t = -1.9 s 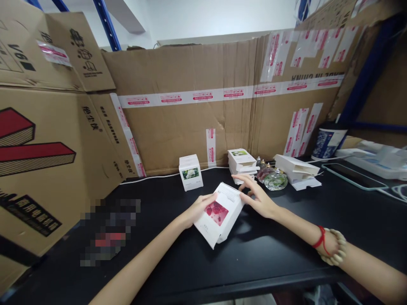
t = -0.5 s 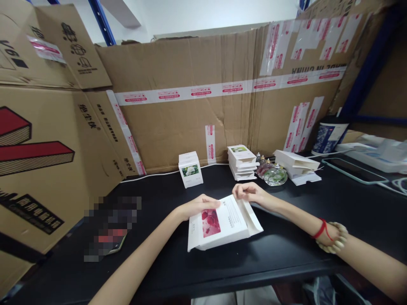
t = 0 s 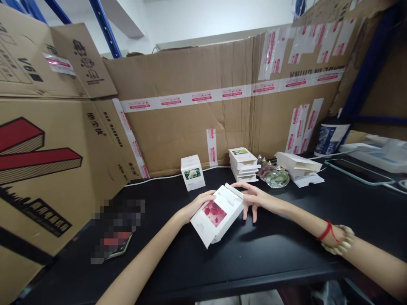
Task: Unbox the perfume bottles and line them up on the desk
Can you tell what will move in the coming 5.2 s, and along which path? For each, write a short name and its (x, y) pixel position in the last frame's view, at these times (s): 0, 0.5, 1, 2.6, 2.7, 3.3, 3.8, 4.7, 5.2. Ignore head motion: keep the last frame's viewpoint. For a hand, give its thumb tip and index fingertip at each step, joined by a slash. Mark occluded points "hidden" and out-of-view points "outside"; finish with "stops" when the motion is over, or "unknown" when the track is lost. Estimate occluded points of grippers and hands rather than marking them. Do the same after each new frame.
white perfume box with red flower picture: (218, 215) (215, 222) (215, 228) (209, 217) (222, 168) (237, 154) (238, 151) stops
left hand: (219, 198)/(223, 195) (219, 203)/(226, 199) (221, 207)/(227, 206) unknown
right hand: (240, 197)/(230, 187) (237, 207)/(229, 194) (236, 202)/(228, 199) (222, 196)/(219, 190) (236, 173)/(235, 167) (252, 163)/(259, 154) (247, 164)/(250, 157) (247, 165)/(246, 159) (248, 164)/(247, 159)

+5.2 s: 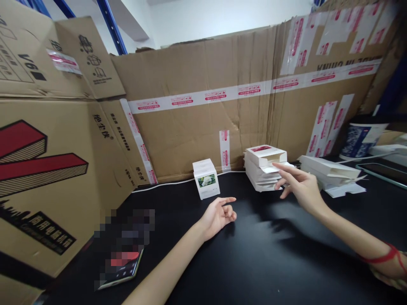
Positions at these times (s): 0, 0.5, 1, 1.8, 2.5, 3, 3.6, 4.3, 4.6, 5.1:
white perfume box with dark green floral picture: (207, 185) (207, 185) (207, 185) (207, 184) (207, 184) (209, 186) (231, 215) (238, 214) stops
left hand: (226, 199)/(235, 200) (226, 199)/(234, 200) (226, 198)/(234, 200) (206, 188)/(197, 178) (205, 185)/(194, 179) (211, 188)/(203, 186) (234, 225)/(231, 228) (247, 228)/(242, 207) (243, 225)/(242, 194) (243, 223)/(245, 224)
right hand: (277, 170)/(272, 164) (272, 174)/(267, 165) (271, 173)/(267, 165) (269, 232)/(256, 221) (276, 248)/(248, 219) (276, 239)/(250, 214) (253, 239)/(245, 193) (253, 229)/(248, 199) (256, 226)/(251, 195) (256, 209)/(262, 215)

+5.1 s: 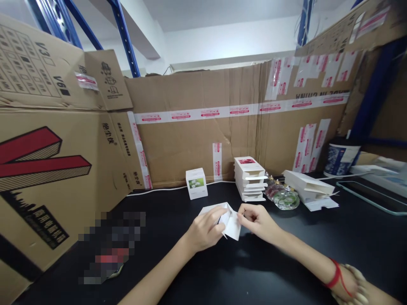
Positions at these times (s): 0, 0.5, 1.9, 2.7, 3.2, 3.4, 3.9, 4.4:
white perfume box with dark green floral picture: (220, 220) (220, 221) (217, 224) (210, 219) (205, 216) stops
round glass perfume bottle with green floral print: hidden hidden hidden hidden (232, 220) (236, 219) (244, 211) (254, 209)
silver perfume cap: hidden hidden hidden (234, 225) (248, 220) (252, 219) (251, 198) (254, 194)
left hand: (222, 227)/(224, 229) (222, 228)/(221, 229) (229, 234)/(228, 231) (220, 229)/(235, 213) (213, 226)/(228, 210) (211, 226)/(227, 210) (211, 225)/(225, 210) (210, 223)/(225, 209)
right hand: (236, 216)/(241, 222) (239, 215)/(232, 209) (238, 229)/(238, 231) (233, 228)/(237, 231) (254, 226)/(252, 226) (258, 223)/(256, 224) (254, 202)/(252, 202) (248, 201)/(248, 194)

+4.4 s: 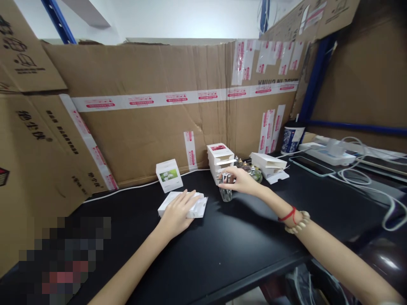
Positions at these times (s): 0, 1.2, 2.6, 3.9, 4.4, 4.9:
silver perfume cap: (225, 178) (227, 173) (256, 168) (264, 198) (257, 221) (269, 180)
left hand: (185, 213)/(200, 197) (187, 212)/(200, 196) (194, 210)/(196, 195) stops
right hand: (220, 186)/(220, 179) (223, 179)/(225, 173) (252, 155)/(257, 163) (260, 166)/(262, 172) (264, 229)/(251, 213) (274, 185)/(268, 180)

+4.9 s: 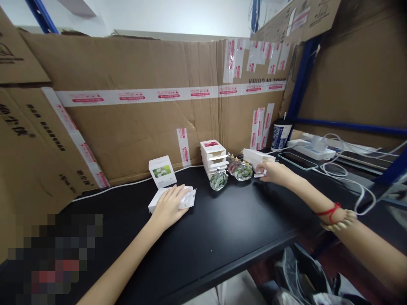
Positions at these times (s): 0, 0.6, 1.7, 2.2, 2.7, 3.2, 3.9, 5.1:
round glass perfume bottle with green floral print: (218, 180) (218, 180) (218, 180) (218, 180) (218, 180) (218, 180) (218, 182) (245, 175)
right hand: (263, 178)/(258, 174) (260, 173)/(252, 168) (225, 159)/(226, 158) (254, 183)/(258, 183) (258, 182)/(256, 182) (258, 181)/(255, 183) (220, 191)/(210, 175) (244, 182)/(241, 164)

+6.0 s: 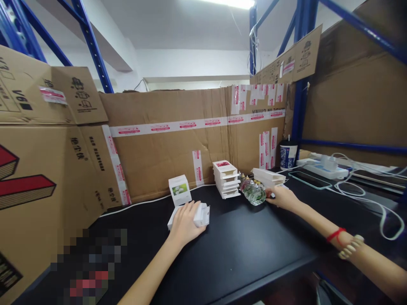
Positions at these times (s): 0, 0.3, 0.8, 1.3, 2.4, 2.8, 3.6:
white cardboard box insert: hidden hidden (208, 221) (205, 221) (264, 156) (270, 162) (261, 176)
left hand: (202, 223)/(200, 204) (207, 226)/(201, 205) (210, 235)/(205, 207) (208, 235)/(205, 207) (205, 228)/(204, 208) stops
right hand: (268, 198)/(267, 198) (254, 188)/(251, 188) (210, 220)/(210, 220) (212, 213)/(206, 218) (281, 158)/(282, 154) (289, 164)/(288, 161) (282, 165)/(275, 166)

